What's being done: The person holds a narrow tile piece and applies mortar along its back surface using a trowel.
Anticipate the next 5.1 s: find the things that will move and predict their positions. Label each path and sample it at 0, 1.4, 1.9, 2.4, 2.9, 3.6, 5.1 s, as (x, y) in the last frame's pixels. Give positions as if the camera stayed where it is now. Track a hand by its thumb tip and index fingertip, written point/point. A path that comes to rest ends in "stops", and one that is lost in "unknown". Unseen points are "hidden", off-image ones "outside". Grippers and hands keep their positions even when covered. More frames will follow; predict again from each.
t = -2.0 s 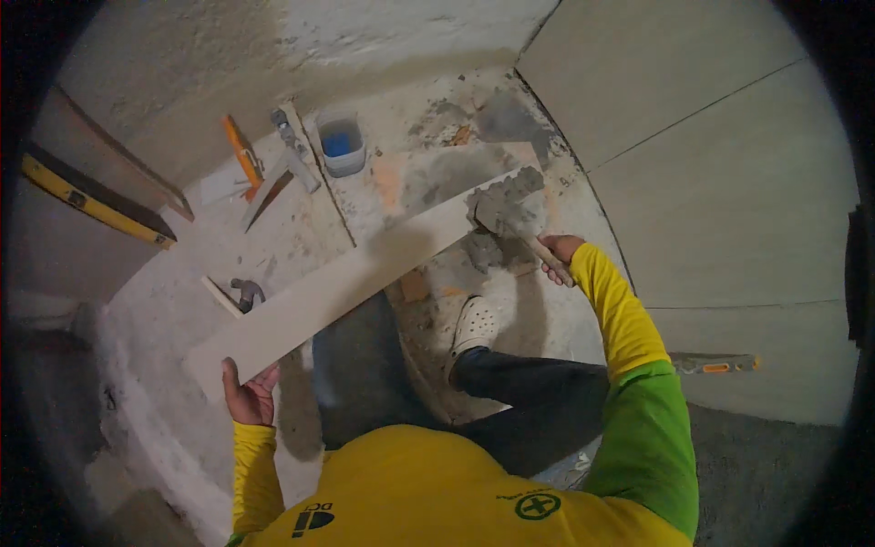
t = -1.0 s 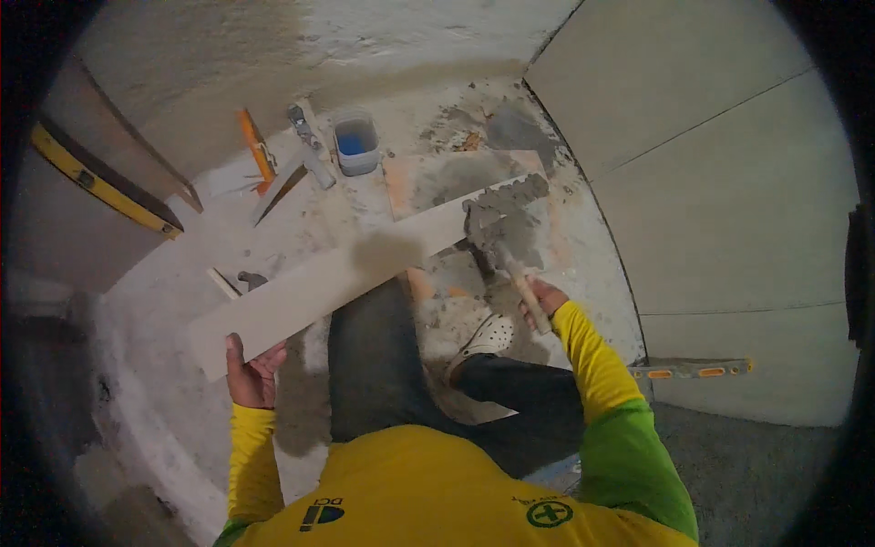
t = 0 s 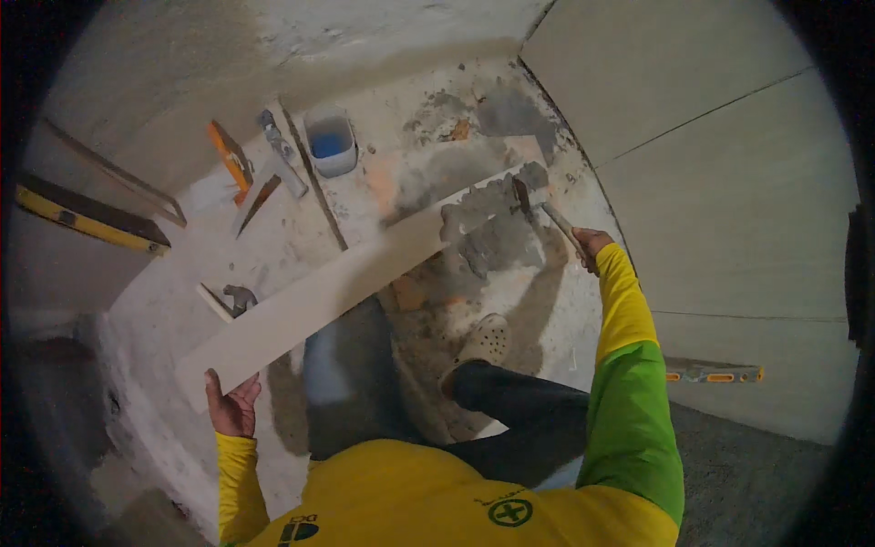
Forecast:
long narrow tile piece: (362, 273) (355, 278) (353, 277) (366, 267) (382, 259) (367, 266) (356, 270)
wooden-handled trowel: (547, 211) (518, 241) (505, 254) (573, 219) (570, 200) (530, 247) (526, 280)
left hand: (207, 372)/(228, 358) (209, 373)/(230, 356) (210, 371)/(231, 356) (208, 370)/(220, 358) (204, 369)/(222, 358) (207, 370)/(225, 360) (177, 383)/(193, 364)
right hand: (575, 231)/(572, 241) (554, 276)/(553, 253) (545, 277)/(541, 271) (582, 247)/(580, 251) (586, 225)/(579, 225) (558, 279)/(552, 274) (540, 302)/(546, 292)

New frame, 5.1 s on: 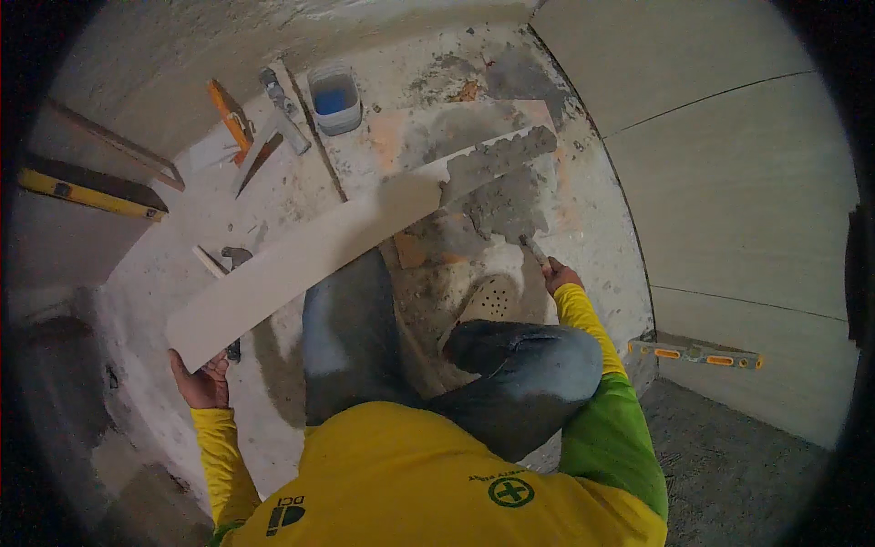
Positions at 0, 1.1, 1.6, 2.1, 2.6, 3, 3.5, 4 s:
long narrow tile piece: (358, 227) (344, 215) (330, 192) (312, 158) (310, 153) (316, 160) (314, 179) (318, 187)
wooden-handled trowel: (529, 243) (548, 238) (530, 228) (458, 201) (452, 219) (451, 192) (476, 207) (483, 196)
left hand: (173, 351)/(189, 330) (159, 324)/(180, 306) (136, 293)/(155, 276) (95, 244)/(118, 224) (89, 238)/(111, 218) (99, 245)/(122, 225) (114, 268)/(137, 247) (122, 282)/(145, 261)
right hand: (544, 267)/(549, 258) (553, 261)/(559, 264) (551, 259)/(546, 263) (457, 243)/(475, 217) (445, 275)/(458, 247) (462, 240)/(456, 235) (517, 243)/(518, 232) (507, 212)/(509, 222)

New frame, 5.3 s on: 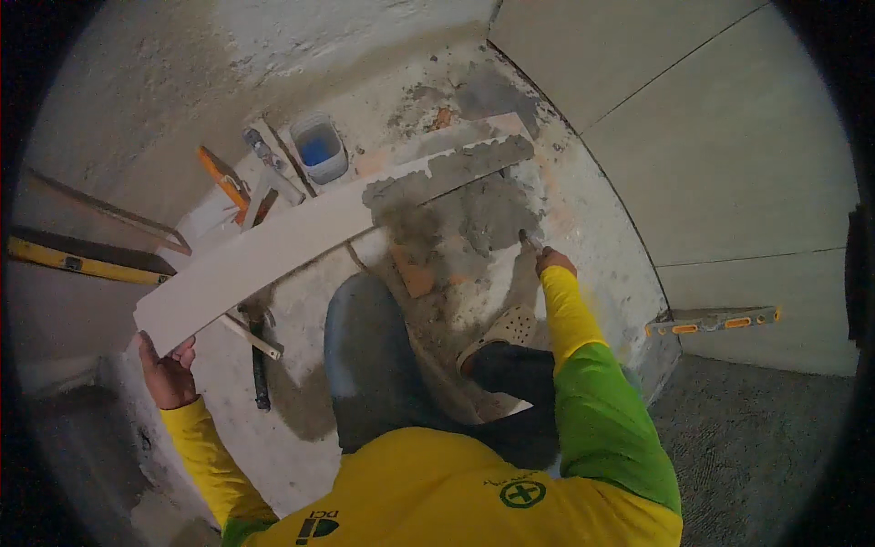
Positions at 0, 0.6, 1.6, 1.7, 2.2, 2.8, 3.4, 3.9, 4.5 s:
long narrow tile piece: (332, 223) (325, 225) (299, 244) (302, 239) (317, 235) (327, 227) (331, 223) (313, 234) (300, 242)
wooden-handled trowel: (528, 239) (596, 191) (443, 253) (417, 252) (521, 247) (522, 245) (582, 225) (535, 186) (394, 286)
left hand: (141, 335)/(156, 319) (150, 336)/(167, 320) (150, 339)/(174, 322) (149, 336)/(172, 319) (155, 341)/(175, 325) (147, 338)/(163, 323) (148, 333)/(167, 317) (151, 335)/(171, 317) (151, 332)/(174, 316)
right hand: (539, 256)/(548, 253) (605, 236)/(615, 219) (491, 297)/(494, 291) (469, 278)/(477, 258) (546, 263)/(553, 269) (539, 263)/(548, 264) (593, 260)/(602, 249) (544, 240)/(558, 217) (442, 320)/(440, 303)

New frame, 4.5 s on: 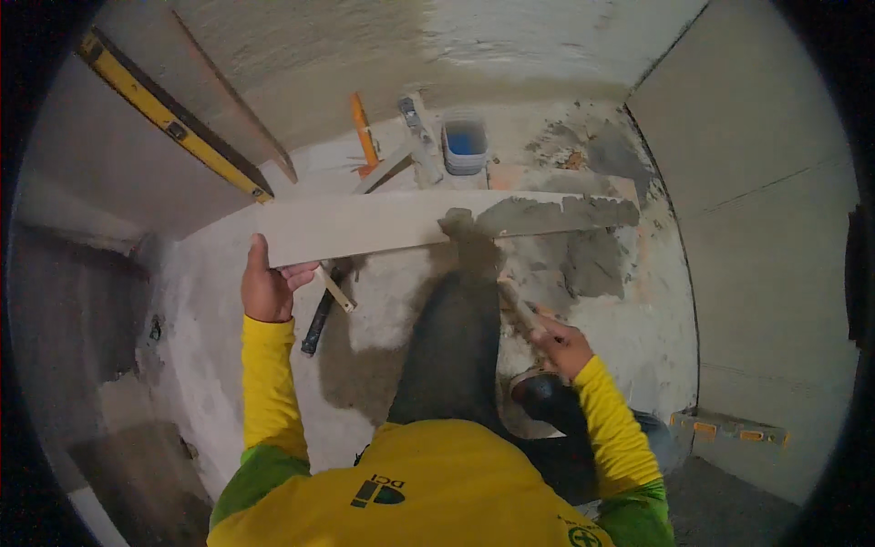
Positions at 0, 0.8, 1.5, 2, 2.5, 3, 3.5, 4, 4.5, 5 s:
long narrow tile piece: (448, 217) (463, 176) (472, 189) (460, 202) (433, 210) (437, 220) stops
wooden-handled trowel: (506, 289) (623, 262) (605, 285) (629, 246) (517, 254) (496, 265) (542, 267) (560, 250) (527, 232) (532, 287)
left hand: (258, 234)/(285, 230) (218, 174)/(233, 166) (233, 184)/(248, 179) (251, 208)/(276, 201) (254, 220)/(287, 212) (255, 237)/(292, 233) (255, 248)/(292, 244) (254, 252)/(288, 244) (255, 252)/(292, 248) (256, 246)/(287, 241)
right hand: (538, 332)/(537, 318) (635, 295)/(637, 285) (621, 313)/(622, 312) (645, 308)/(646, 283) (558, 310)/(558, 279) (547, 300)/(542, 281) (595, 296)/(582, 293) (615, 272)/(604, 288) (587, 240)/(580, 265) (571, 332)/(552, 348)

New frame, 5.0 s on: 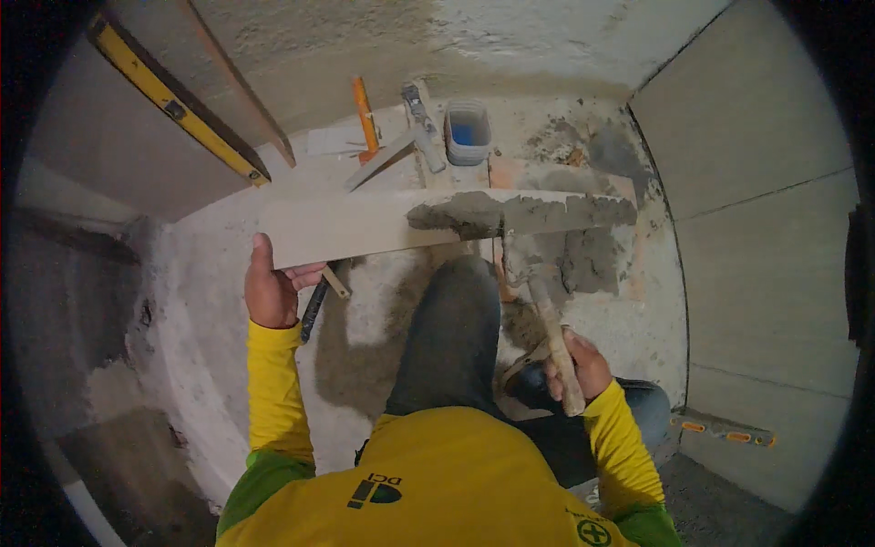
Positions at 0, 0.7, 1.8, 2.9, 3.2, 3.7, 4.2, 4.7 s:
long narrow tile piece: (446, 219) (457, 219) (471, 207) (425, 212) (420, 212) (431, 217) stops
wooden-handled trowel: (536, 284) (545, 300) (606, 307) (478, 249) (473, 232) (471, 277) (463, 275) (487, 268)
left hand: (260, 233)/(291, 229) (255, 240)/(281, 232) (240, 225)/(256, 217) (257, 221)/(296, 213) (257, 224)/(297, 217) (261, 225)/(300, 218) (263, 229)/(302, 225) (260, 232)/(296, 225)
right hand: (572, 330)/(553, 345) (591, 336)/(587, 328) (614, 339)/(621, 330) (534, 283)/(530, 246) (538, 304)/(536, 261) (530, 327)/(522, 315) (514, 288)/(500, 311) (547, 302)/(542, 290)

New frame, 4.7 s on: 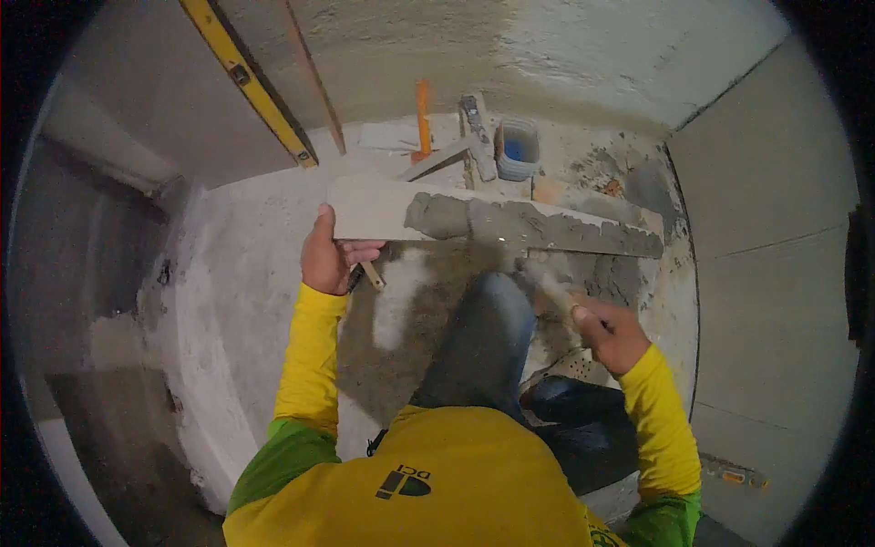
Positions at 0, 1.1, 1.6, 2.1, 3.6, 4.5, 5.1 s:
long narrow tile piece: (492, 220) (512, 222) (518, 222) (515, 220) (509, 219) (472, 206) (485, 214)
wooden-handled trowel: (533, 273) (617, 312) (664, 350) (711, 325) (676, 327) (452, 243) (616, 269)
left hand: (325, 204)/(358, 206) (297, 199)/(313, 195) (305, 195)/(317, 192) (309, 195)/(325, 192) (304, 199)/(323, 198) (326, 193)/(355, 196) (315, 207)/(337, 207)
right hand: (585, 311)/(579, 302) (623, 332)/(620, 334) (655, 381)/(665, 377) (693, 363)/(710, 358) (665, 368)/(679, 360) (523, 292)/(510, 270) (657, 315)/(641, 313)

